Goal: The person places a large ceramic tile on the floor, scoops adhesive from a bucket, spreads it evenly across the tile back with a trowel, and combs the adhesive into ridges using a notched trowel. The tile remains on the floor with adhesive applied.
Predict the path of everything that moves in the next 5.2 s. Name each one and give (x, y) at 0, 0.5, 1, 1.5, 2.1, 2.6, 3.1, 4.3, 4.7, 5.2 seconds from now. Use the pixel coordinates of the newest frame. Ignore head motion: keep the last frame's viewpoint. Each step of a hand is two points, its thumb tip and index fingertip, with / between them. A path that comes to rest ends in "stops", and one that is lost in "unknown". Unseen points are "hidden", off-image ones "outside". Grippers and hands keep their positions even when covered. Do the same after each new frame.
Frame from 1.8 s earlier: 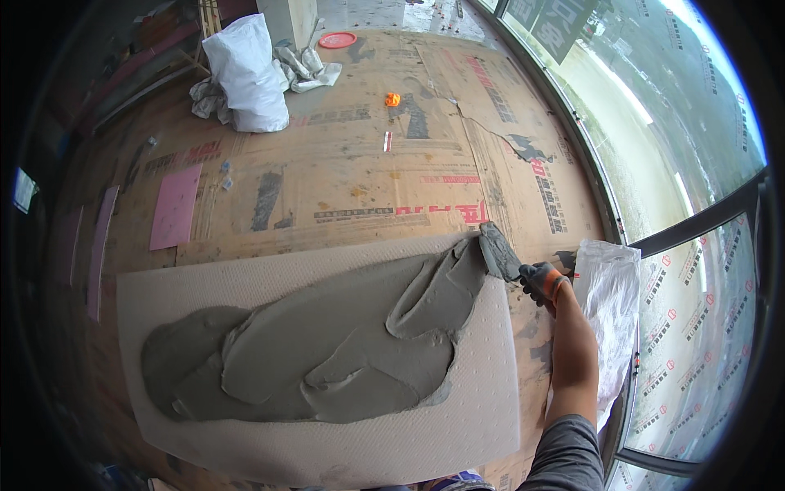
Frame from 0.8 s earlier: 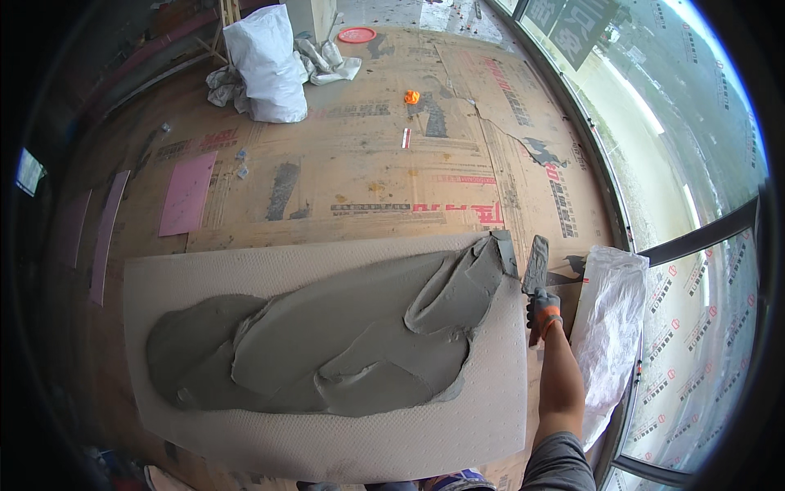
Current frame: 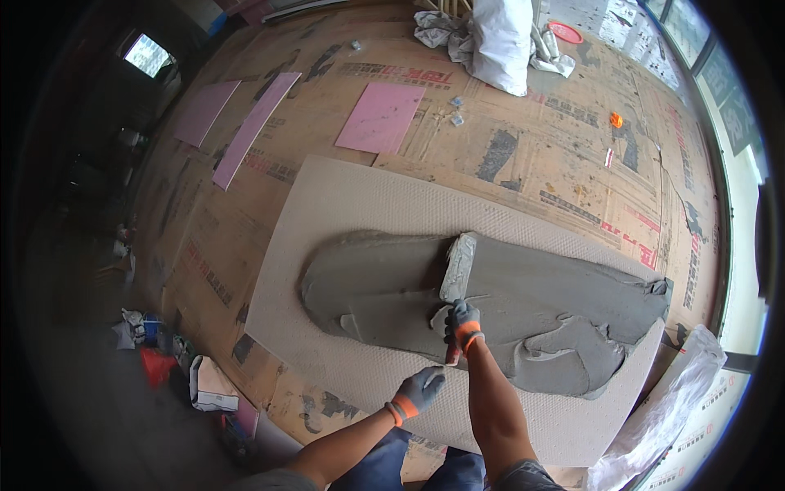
flat steel trowel with wooden handle: (456, 277) (334, 295) (445, 266) (503, 263) (486, 258) (603, 301) (520, 270) (599, 345) (615, 357) (588, 397)
left hand: (443, 379)/(441, 370) (327, 331)/(318, 332) (436, 287)/(437, 309) (484, 292)/(467, 284) (478, 278)/(473, 296) (599, 322)/(587, 331) (516, 296)/(494, 292) (582, 361)/(570, 353) (603, 372)/(589, 366) (571, 415)/(560, 411)
right hand: (456, 302)/(452, 312) (347, 349)/(349, 347) (464, 454)/(467, 456) (485, 471)/(493, 469) (493, 469)/(499, 468) (494, 467)/(497, 468) (498, 462)/(501, 461) (494, 467)/(494, 466) stops

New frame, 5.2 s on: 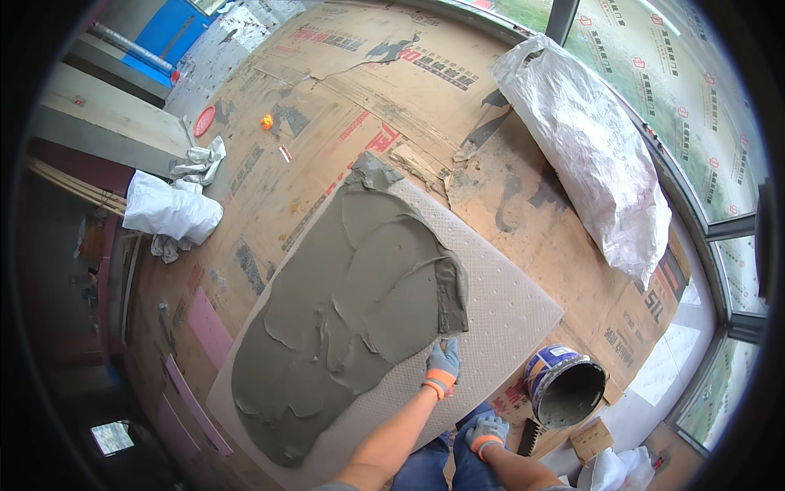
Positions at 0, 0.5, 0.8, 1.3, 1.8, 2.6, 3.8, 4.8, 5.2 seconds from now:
flat steel trowel with wooden handle: (451, 308) (354, 217) (369, 208) (457, 293) (363, 343) (305, 413) (478, 348) (523, 343) (534, 351)
left hand: (451, 341)/(445, 347) (349, 243)/(335, 250) (353, 229)/(349, 248) (436, 312)/(422, 318) (375, 363)/(377, 370) (315, 427)/(316, 433) (468, 382)/(446, 382) (511, 370)/(503, 383) (528, 382)/(507, 383)
right hand: (471, 430)/(481, 425) (475, 423)/(485, 417) (479, 423)/(488, 418) (476, 432)/(485, 425) (474, 449)/(484, 443) (500, 455)/(512, 448) (508, 462)/(514, 456) (520, 457)/(521, 453) (526, 454)/(528, 449)

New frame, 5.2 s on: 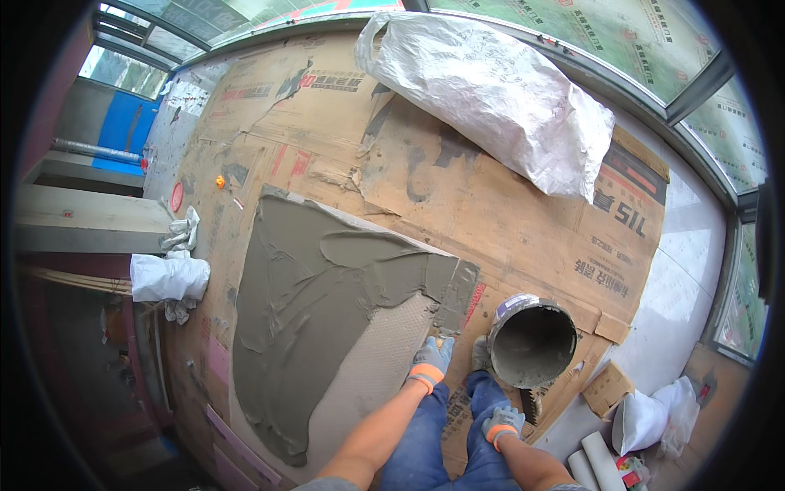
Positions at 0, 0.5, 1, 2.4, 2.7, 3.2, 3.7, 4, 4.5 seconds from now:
flat steel trowel with wooden handle: (453, 307) (279, 229) (350, 214) (463, 301) (387, 302) (267, 227) (254, 263) (248, 308) (286, 307)
left hand: (451, 341)/(435, 345) (272, 245)/(276, 263) (340, 230)/(340, 245) (475, 357)/(464, 358) (424, 389)/(415, 378) (401, 429)/(404, 429) (392, 436)/(394, 437) (397, 431)/(399, 432) (395, 429)/(396, 430)
right hand: (492, 420)/(498, 414) (477, 413)/(490, 406) (469, 417)/(488, 407) (486, 346)/(477, 354) (411, 342)/(418, 342) (278, 234)/(285, 236) (262, 267)/(267, 267) (258, 316)/(267, 308) (299, 316)/(306, 320)

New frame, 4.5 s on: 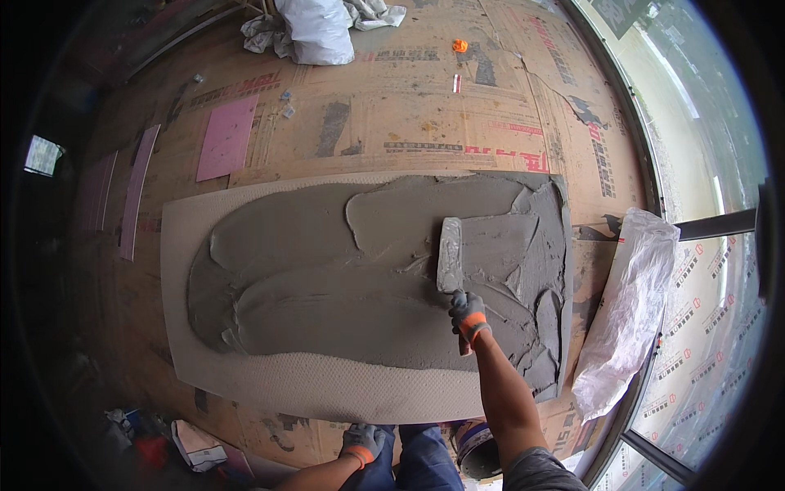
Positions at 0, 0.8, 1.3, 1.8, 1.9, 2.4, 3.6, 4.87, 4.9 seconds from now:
flat steel trowel with wooden handle: (450, 265) (342, 308) (248, 311) (211, 310) (204, 281) (289, 235) (436, 175) (479, 242) (464, 243)
left hand: (382, 434)/(374, 431) (332, 434)/(323, 433) (303, 426)/(301, 426) (291, 423)/(290, 419) (290, 420)/(290, 420) (293, 425)/(292, 424) (326, 430)/(318, 423) (304, 429)/(298, 428) (301, 429)/(295, 428)
right hand: (456, 294)/(455, 304) (344, 336)/(342, 345) (256, 333)/(270, 338) (220, 328)/(232, 321) (215, 294)/(227, 290) (294, 262)/(307, 265) (444, 184)/(442, 199) (478, 266)/(474, 274) (467, 270)/(462, 277)

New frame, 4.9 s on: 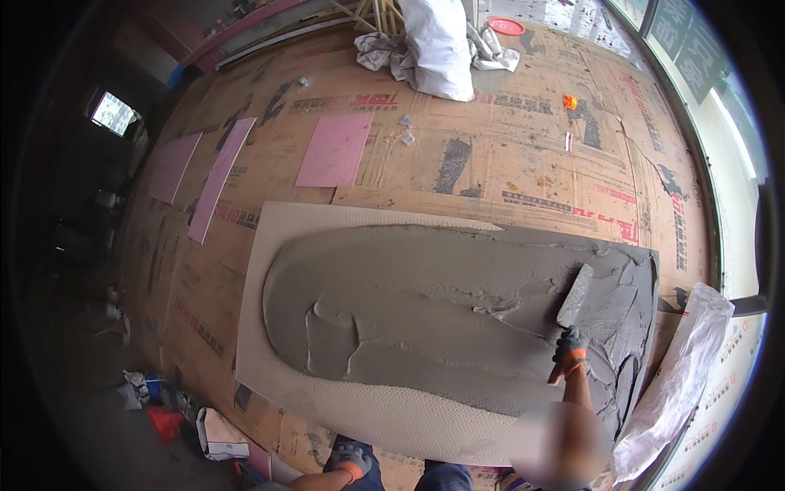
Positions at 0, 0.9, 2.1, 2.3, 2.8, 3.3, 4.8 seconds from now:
flat steel trowel with wooden handle: (573, 303) (285, 267) (269, 229) (255, 230) (333, 199) (259, 226) (521, 290)
left hand: (367, 457)/(358, 455) (306, 427)/(305, 424) (305, 422)/(304, 422) (309, 423)/(307, 421) (316, 423)/(308, 419) (307, 429)/(302, 426) (315, 428)/(311, 426)
right hand: (571, 328)/(566, 334) (291, 285)/(296, 293) (267, 247)/(267, 255) (257, 241)/(263, 248) (331, 219)/(340, 222) (263, 232)/(271, 240) (508, 306)/(502, 315)

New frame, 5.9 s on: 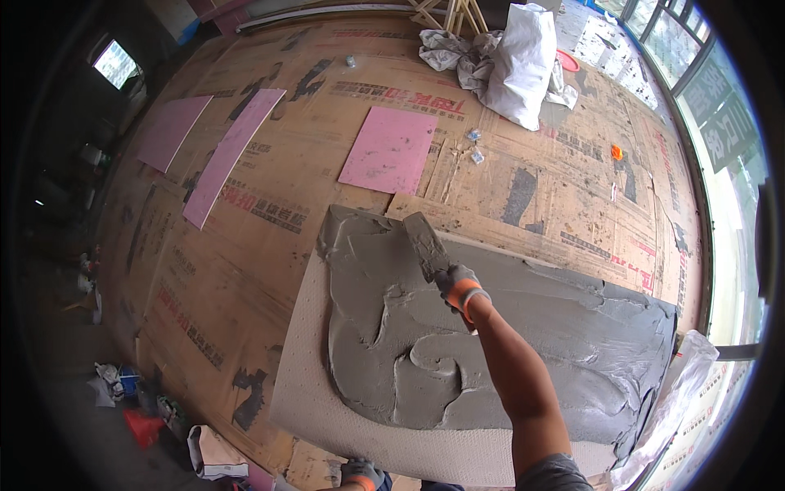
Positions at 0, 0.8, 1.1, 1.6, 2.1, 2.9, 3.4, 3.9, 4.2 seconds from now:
flat steel trowel with wooden handle: (429, 253) (582, 269) (550, 275) (459, 232) (552, 290) (489, 301) (349, 286) (413, 398) (340, 405)
left hand: (381, 471)/(371, 465) (369, 471)/(361, 465) (375, 470)/(365, 464) (377, 473)/(366, 470) (374, 471)/(364, 466) (380, 471)/(370, 465) (365, 472)/(359, 463) (364, 477)/(360, 473) (372, 480)/(366, 476)
right hand: (439, 274)/(444, 283) (560, 291)/(564, 290) (562, 298)/(558, 304) (462, 256)/(466, 264) (556, 309)/(554, 314) (499, 328)/(493, 334) (372, 306)/(372, 310) (420, 423)/(425, 431) (358, 428)/(363, 435)

